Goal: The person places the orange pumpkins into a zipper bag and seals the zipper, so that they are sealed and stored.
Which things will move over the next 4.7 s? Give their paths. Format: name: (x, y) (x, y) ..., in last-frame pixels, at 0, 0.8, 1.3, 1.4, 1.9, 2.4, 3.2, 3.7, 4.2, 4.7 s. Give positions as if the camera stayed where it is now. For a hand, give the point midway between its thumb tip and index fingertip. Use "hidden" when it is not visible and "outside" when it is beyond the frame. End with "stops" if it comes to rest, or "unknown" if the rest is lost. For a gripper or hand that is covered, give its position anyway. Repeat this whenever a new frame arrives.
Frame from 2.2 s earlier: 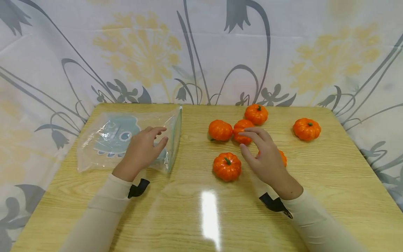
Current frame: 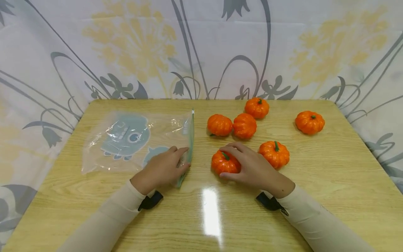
clear zipper bag with blue monster print: (141, 142) (149, 143) (149, 144) (148, 144) (145, 148) (145, 148) (145, 149) (144, 149) (144, 148) (150, 145)
small orange pumpkin: (225, 162) (225, 162) (222, 158) (219, 157) (207, 140) stops
left hand: (192, 156) (194, 164) (195, 164) (195, 165) (196, 161) (195, 161) (194, 157) (192, 154) (191, 148) (193, 148)
right hand: (221, 163) (221, 162) (218, 156) (215, 155) (204, 137) (203, 136) (200, 140) stops

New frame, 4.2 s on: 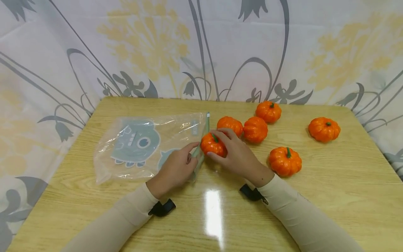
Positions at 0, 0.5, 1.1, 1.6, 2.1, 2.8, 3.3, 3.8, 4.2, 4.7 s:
clear zipper bag with blue monster print: (153, 148) (159, 145) (162, 144) (163, 144) (164, 145) (161, 145) stops
small orange pumpkin: (214, 145) (215, 144) (214, 145) (214, 145) (213, 142) (209, 140) (205, 141) (203, 142) (202, 142) (200, 143)
left hand: (200, 150) (202, 149) (204, 149) (204, 150) (208, 155) stops

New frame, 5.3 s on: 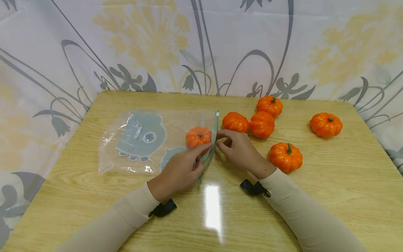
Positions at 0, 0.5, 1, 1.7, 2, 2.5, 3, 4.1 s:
right hand: (217, 139) (222, 133) (226, 128) (226, 126) (226, 129) (228, 128) (229, 129) (228, 132)

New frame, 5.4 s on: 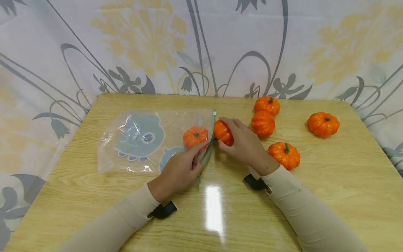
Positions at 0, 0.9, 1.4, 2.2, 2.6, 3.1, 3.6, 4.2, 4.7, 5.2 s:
small orange pumpkin: (225, 132) (216, 135) (211, 136) (207, 137) (206, 137) (202, 138) stops
right hand: (222, 129) (216, 131) (215, 133) (217, 135) (215, 135) (214, 137) (213, 142) (214, 141) (224, 138) (232, 156)

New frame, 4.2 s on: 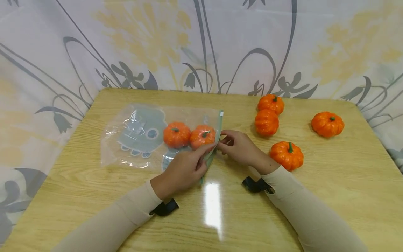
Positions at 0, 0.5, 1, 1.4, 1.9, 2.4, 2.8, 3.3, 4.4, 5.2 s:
small orange pumpkin: (287, 155) (287, 155) (287, 155) (287, 155) (287, 155) (287, 155) (287, 155) (284, 157) (269, 153) (257, 153)
right hand: (217, 139) (227, 137) (235, 155) (239, 155) (249, 147) (260, 143) (269, 146) (270, 154) (261, 148) (253, 152)

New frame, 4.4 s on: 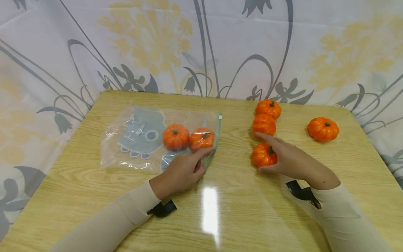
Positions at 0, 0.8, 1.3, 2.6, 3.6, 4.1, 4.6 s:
clear zipper bag with blue monster print: (161, 140) (163, 143) (163, 147) (170, 152) stops
small orange pumpkin: (266, 156) (255, 156) (249, 158) (237, 160) (232, 161) (227, 159) (216, 157)
left hand: (210, 157) (213, 158) (216, 162) (222, 166) stops
right hand: (258, 151) (251, 154) (247, 158) (234, 160) (232, 161) (226, 160) (219, 159)

